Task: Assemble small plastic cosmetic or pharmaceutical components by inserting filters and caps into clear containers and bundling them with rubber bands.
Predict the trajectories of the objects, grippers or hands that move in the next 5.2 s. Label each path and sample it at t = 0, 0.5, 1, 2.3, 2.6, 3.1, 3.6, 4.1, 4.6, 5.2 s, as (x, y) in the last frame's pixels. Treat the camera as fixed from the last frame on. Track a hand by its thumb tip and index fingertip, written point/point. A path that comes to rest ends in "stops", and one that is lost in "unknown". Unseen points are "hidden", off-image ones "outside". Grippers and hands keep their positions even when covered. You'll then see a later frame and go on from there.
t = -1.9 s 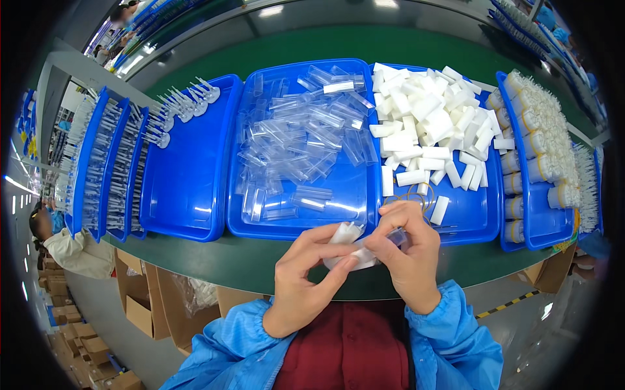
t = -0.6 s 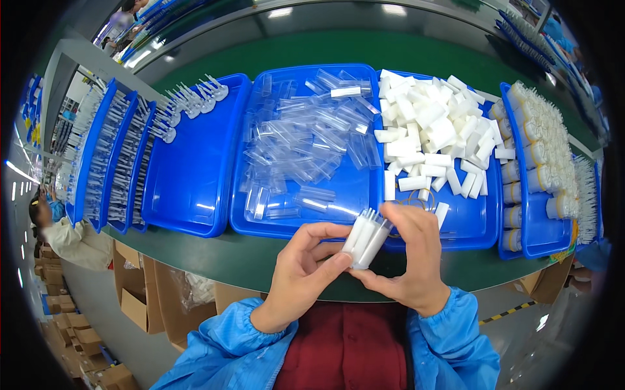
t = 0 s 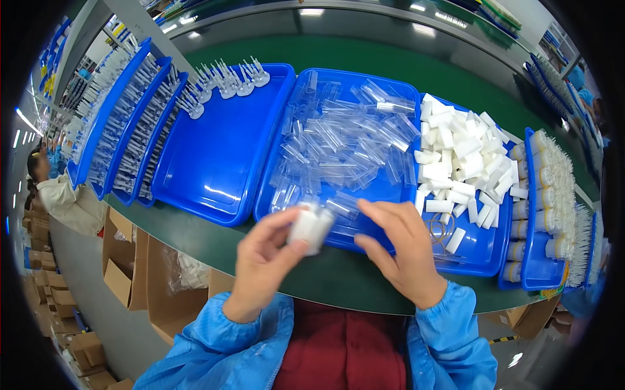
white filter bundle on pronged base: (311, 229) (334, 242) (365, 250) (395, 223) (411, 255) (396, 285) (367, 289) (335, 292) (367, 310) (358, 255)
clear plastic sleeve: (348, 201) (404, 237) (402, 251) hidden hidden hidden hidden hidden hidden hidden
left hand: (307, 246)/(303, 211) (331, 259)/(332, 235) (364, 269)/(371, 247) (414, 256)/(397, 211) (402, 268)/(389, 225) (400, 293)/(401, 264) (358, 299)/(368, 281) (340, 313)/(357, 303) (382, 328)/(390, 316) (381, 268)/(379, 261)
right hand: (356, 248)/(363, 206) (389, 230)/(387, 190) (399, 256)/(418, 232) (380, 249)/(420, 191) (398, 267)/(424, 221) (384, 303)/(394, 261) (377, 291)/(364, 251) (335, 305)/(323, 268) (367, 330)/(374, 290) (427, 230)/(434, 229)

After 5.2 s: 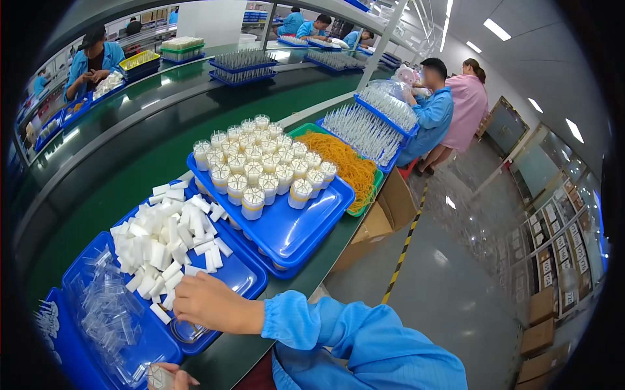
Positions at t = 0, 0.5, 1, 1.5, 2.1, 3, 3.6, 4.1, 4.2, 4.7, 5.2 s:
white filter bundle on pronged base: (161, 377) (162, 342) (158, 314) (142, 343) (173, 349) (196, 365) (197, 357) (190, 354) (190, 354) (170, 362) (181, 370)
yellow rubber band: (182, 323) (169, 323) hidden hidden hidden (188, 371) (197, 358) (191, 362) (191, 362) (169, 361) (178, 367)
left hand: (180, 370)/(179, 366) (179, 336)/(159, 322) (213, 331)/(203, 322) (163, 344)/(147, 330) (198, 351)/(168, 328) (218, 359)/(146, 323) (226, 374)/(196, 351) (219, 365)/(183, 345) (217, 366)/(184, 344) (173, 373)/(173, 342) (154, 368)/(184, 345)
right hand: (184, 317)/(186, 311) (168, 314)/(166, 311) (192, 354)/(149, 311) (186, 242)/(154, 242) (224, 349)/(200, 326) (199, 384)/(166, 357) (181, 327)/(172, 333) (182, 337)/(168, 333) (182, 333)/(169, 330) (184, 325)/(175, 315) (212, 389)/(154, 347)

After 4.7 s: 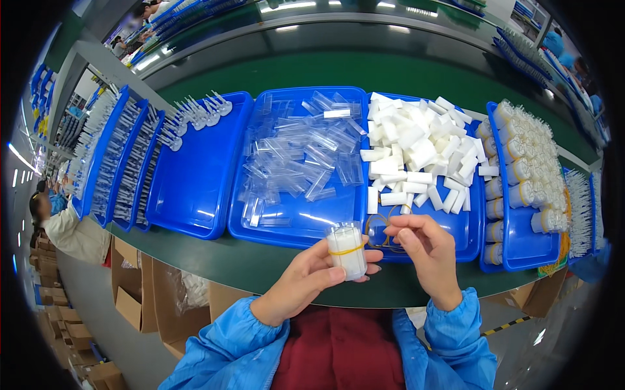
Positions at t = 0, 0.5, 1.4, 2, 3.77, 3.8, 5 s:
white filter bundle on pronged base: (347, 253) (350, 268) (352, 263) (354, 258) (548, 220) (548, 222) hidden
yellow rubber band: (347, 251) (350, 264) (355, 263) (356, 257) hidden hidden hidden
left hand: (349, 269)/(363, 236) (327, 245)/(371, 248) (352, 259)/(353, 234) (350, 251)/(360, 229) (352, 262)/(360, 236) (348, 260)/(355, 235) (201, 127)/(192, 129)
right hand: (398, 236)/(393, 218) (352, 305)/(356, 231) (351, 296)/(364, 235) (356, 289)/(369, 233) (538, 222)/(545, 209) (538, 224)/(545, 210) (457, 216)/(456, 197)

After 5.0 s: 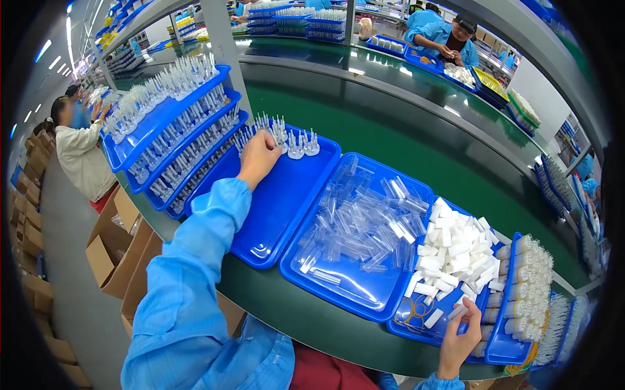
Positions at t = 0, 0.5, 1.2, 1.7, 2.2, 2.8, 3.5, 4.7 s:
clear pronged plastic base: (277, 144) (263, 186) (371, 329) (364, 322) (373, 323) (382, 333) (374, 333) (382, 329)
white filter piece: (457, 311) (426, 309) (393, 320) (374, 320) (382, 322) (390, 335) hidden hidden
white filter piece: (433, 318) (433, 318) (433, 318) (428, 322) (440, 309) (413, 312) (374, 336) hidden
left hand: (279, 149)/(270, 147) (260, 200)/(263, 192) (358, 339)/(373, 332) (350, 333)/(366, 329) (360, 336)/(375, 331) (359, 347)/(381, 344) (356, 343)/(371, 333) (356, 347)/(381, 343)
right hand: (463, 315)/(468, 301) (430, 314)/(432, 300) (406, 314)/(404, 301) (434, 324)/(432, 311) (433, 321)/(447, 304) (422, 311)/(425, 299) (399, 329)/(400, 317) (412, 318)/(417, 307)

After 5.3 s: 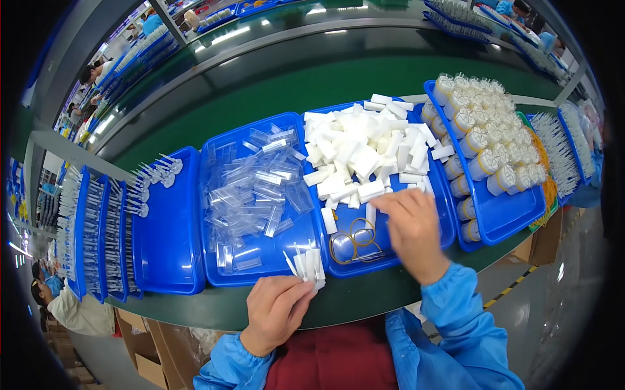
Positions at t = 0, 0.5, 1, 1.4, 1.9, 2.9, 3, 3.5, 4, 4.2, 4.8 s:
clear pronged plastic base: (309, 271) (321, 270) (318, 275) (317, 285) (316, 286) (317, 268) (317, 268) (323, 276) (327, 280) (326, 281) (321, 286)
white filter piece: (372, 210) (371, 218) (321, 269) (326, 276) (329, 289) hidden hidden hidden hidden hidden hidden
white filter piece: hidden hidden (365, 213) (365, 213) (365, 213) (397, 242) (409, 242) (397, 232) (329, 254) (331, 264) hidden
left hand: (309, 293)/(309, 284) (316, 301)/(329, 283) (313, 305)/(323, 291) (309, 300)/(301, 290) (306, 300)/(294, 285) (311, 291)/(320, 280) (309, 294)/(322, 282) (315, 307)/(330, 291) (319, 312)/(335, 297) (316, 312)/(332, 297) (315, 302)/(307, 278)
right hand: (384, 219)/(374, 205) (377, 222)/(374, 198) (334, 260)/(324, 250) (329, 275)/(319, 262) (332, 284)/(334, 281) (406, 240)/(401, 208) (412, 245)/(405, 212) (404, 238)/(393, 213) (344, 250)/(335, 235) (347, 256)/(335, 245) (339, 282)/(328, 271)

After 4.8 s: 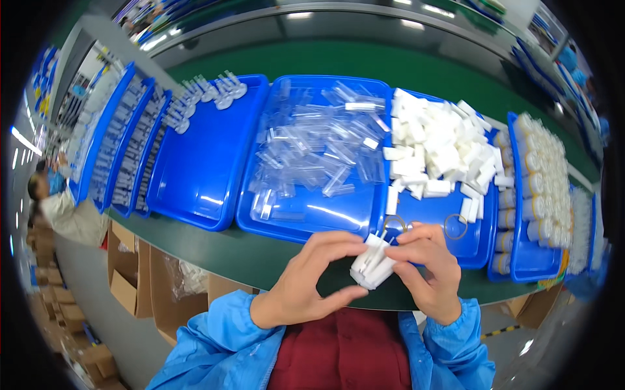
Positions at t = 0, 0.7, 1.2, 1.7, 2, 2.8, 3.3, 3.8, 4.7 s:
clear pronged plastic base: (372, 265) (361, 258) (331, 257) (273, 254) (298, 255) (328, 251) (325, 252) (330, 256) (338, 260)
clear plastic sleeve: hidden (289, 218) (289, 218) (302, 214) (332, 234) (364, 246) (366, 246) (365, 254) (374, 249)
left hand: (357, 280)/(364, 253) (346, 277)/(351, 252) (324, 275)/(328, 250) (273, 270)/(271, 249) (294, 271)/(294, 250) (323, 265)/(328, 244) (321, 264)/(324, 244) (327, 269)/(333, 250) (318, 278)/(311, 256)
right hand: (390, 267)/(387, 252) (373, 278)/(377, 269) (351, 282)/(344, 273) (314, 221)/(303, 202) (334, 242)/(341, 191) (357, 247)/(382, 228) (351, 246)/(374, 237) (344, 254)/(366, 242) (363, 259)/(383, 237)

